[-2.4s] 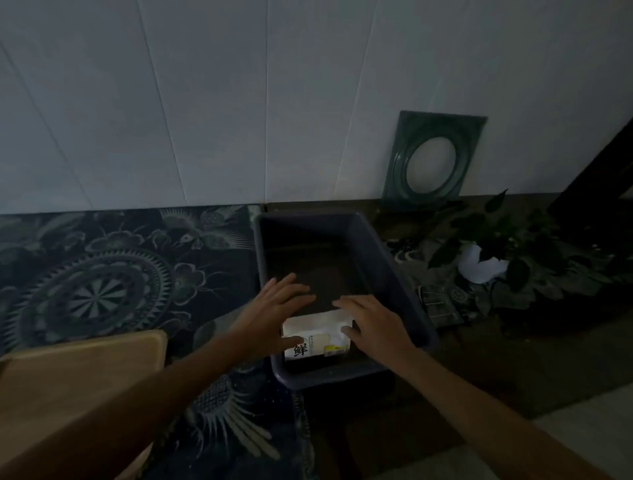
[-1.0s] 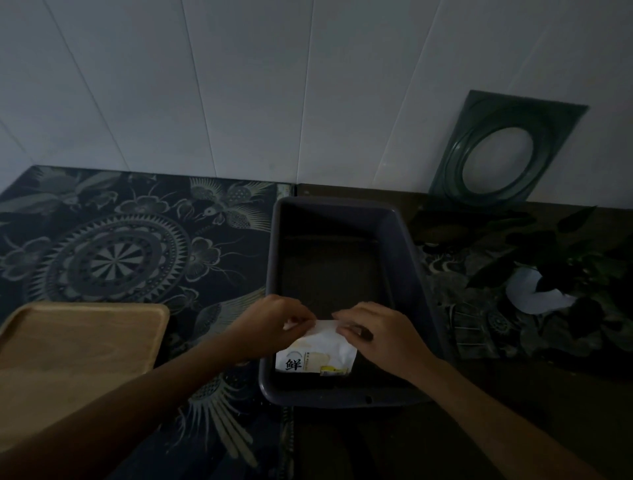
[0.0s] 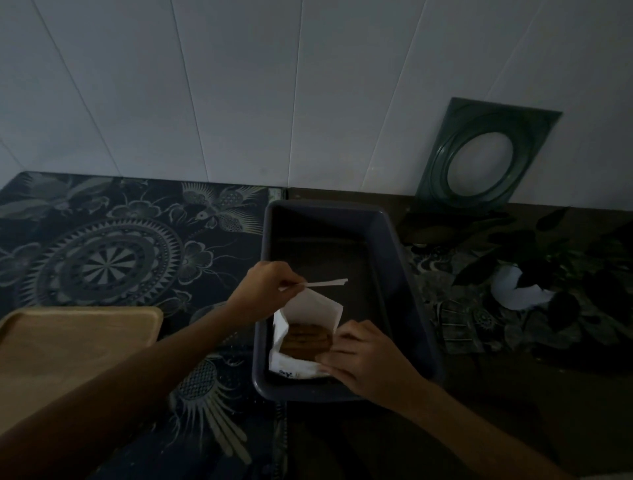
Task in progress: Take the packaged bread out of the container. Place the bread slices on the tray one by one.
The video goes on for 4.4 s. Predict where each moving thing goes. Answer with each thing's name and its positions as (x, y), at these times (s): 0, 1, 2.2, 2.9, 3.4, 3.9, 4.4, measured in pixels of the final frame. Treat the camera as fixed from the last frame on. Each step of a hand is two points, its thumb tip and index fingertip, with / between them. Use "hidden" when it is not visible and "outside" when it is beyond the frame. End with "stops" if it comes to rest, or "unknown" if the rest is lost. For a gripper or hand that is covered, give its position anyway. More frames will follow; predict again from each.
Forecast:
white paper bread bag: (305, 335) (305, 334) (299, 350) (297, 348) (288, 344) (311, 350) (307, 333)
brown bread slice: (307, 341) (307, 341) hidden hidden (290, 336) (312, 310) (324, 249)
left hand: (301, 286)/(306, 283) (297, 289)/(302, 284) (302, 293)/(306, 286) (297, 296)/(300, 288) (297, 292)/(299, 282) (294, 295)/(302, 280) (304, 306)/(310, 233)
right hand: (322, 367)/(321, 361) (327, 366)/(320, 351) (292, 351)/(300, 313) (288, 346)/(292, 313) (303, 343)/(291, 304) (319, 325)/(315, 281) (348, 262)/(346, 216)

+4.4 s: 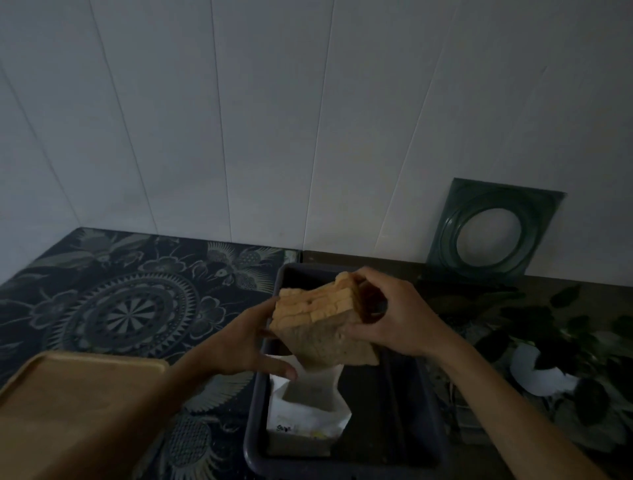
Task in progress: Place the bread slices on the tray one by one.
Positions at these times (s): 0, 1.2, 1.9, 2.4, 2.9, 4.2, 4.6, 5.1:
brown bread slice: (324, 339) (101, 349) (54, 409) (51, 434) (49, 436) outside outside outside
brown bread slice: (318, 315) (137, 343) (86, 416) (78, 447) hidden hidden hidden hidden
left hand: (296, 369)/(307, 299) (104, 355)/(119, 338) (53, 416)/(66, 409) (53, 441)/(66, 433) (53, 442)/(60, 439) outside outside outside
right hand: (338, 329)/(339, 285) (148, 340)/(163, 318) (94, 420)/(120, 414) (90, 438)/(106, 432) (94, 442)/(94, 439) (20, 418)/(35, 419) (12, 438)/(25, 432) (17, 445)/(13, 441)

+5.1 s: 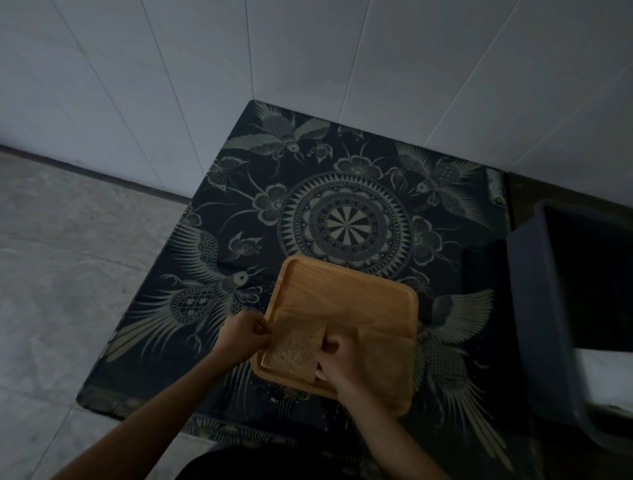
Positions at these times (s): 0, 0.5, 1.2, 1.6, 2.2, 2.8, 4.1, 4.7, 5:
brown bread slice: (386, 366) (386, 366) (386, 366) (386, 366) (386, 366) (389, 366) (346, 311) (314, 286) (309, 288)
left hand: (270, 340)/(269, 336) (268, 342)/(268, 337) (272, 343)/(272, 336) (269, 345)/(269, 339) (339, 327)/(335, 322) (363, 357)/(356, 347) (321, 307)/(321, 300) (293, 280)/(292, 271) (291, 282)/(290, 277)
right hand: (317, 345)/(319, 344) (314, 348)/(320, 337) (317, 352)/(322, 338) (317, 354)/(322, 340) (392, 332)/(394, 322) (407, 360)/(409, 355) (358, 314)/(364, 304) (328, 295)/(336, 285) (325, 296)/(332, 289)

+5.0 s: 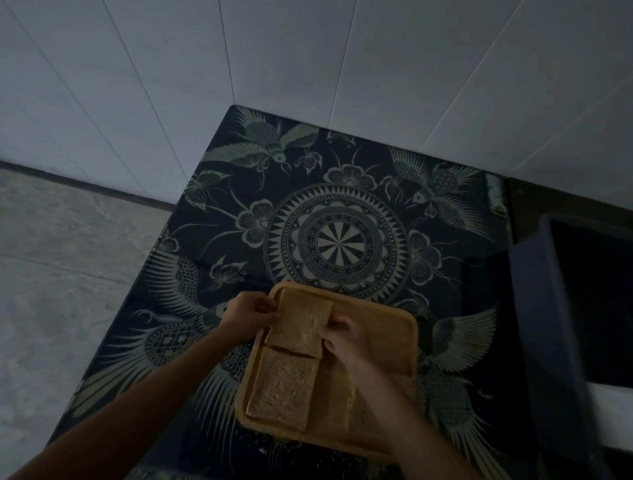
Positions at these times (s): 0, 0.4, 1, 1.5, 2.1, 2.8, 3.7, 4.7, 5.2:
brown bread slice: (368, 411) (368, 411) (368, 411) (368, 411) (368, 411) (368, 411) (372, 406) (379, 405) (387, 362)
left hand: (279, 317)/(277, 310) (269, 319)/(276, 315) (269, 317)/(275, 316) (268, 316)/(276, 318) (272, 315)/(277, 305) (343, 357)/(343, 342) (354, 406)/(353, 395) (358, 401)/(355, 392) (367, 362)/(367, 350)
right hand: (317, 328)/(324, 319) (321, 325)/(327, 316) (331, 329)/(329, 313) (332, 333)/(327, 313) (335, 334)/(331, 316) (407, 357)/(403, 351) (399, 413)/(399, 403) (402, 403)/(404, 403) (408, 362)/(406, 360)

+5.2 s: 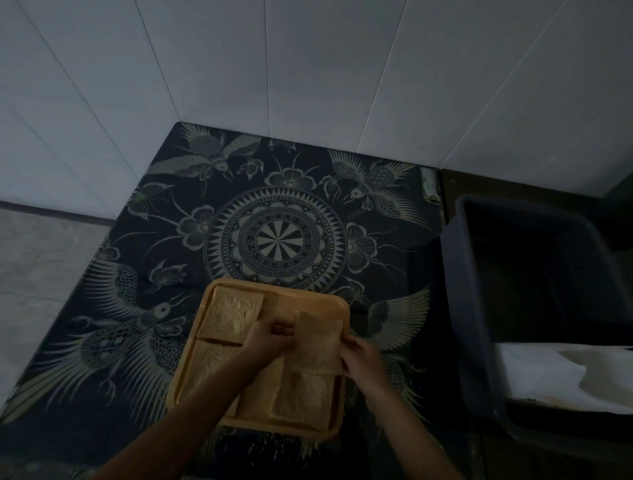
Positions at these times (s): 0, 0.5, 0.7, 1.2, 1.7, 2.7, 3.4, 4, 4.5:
brown bread slice: (315, 343) (316, 328) stops
left hand: (294, 344)/(292, 332) (292, 328)/(297, 316) (292, 327)/(295, 316) (290, 328)/(294, 316) (282, 335)/(285, 327) (283, 358)/(281, 338) (285, 359)/(286, 336) (283, 365)/(288, 342) (278, 343)/(279, 321)
right hand: (332, 340)/(330, 338) (333, 330)/(335, 327) (332, 330)/(335, 326) (332, 328)/(345, 311) (338, 339)/(344, 325) (331, 364)/(332, 352) (331, 363)/(333, 351) (333, 362)/(333, 349) (332, 356)/(337, 343)

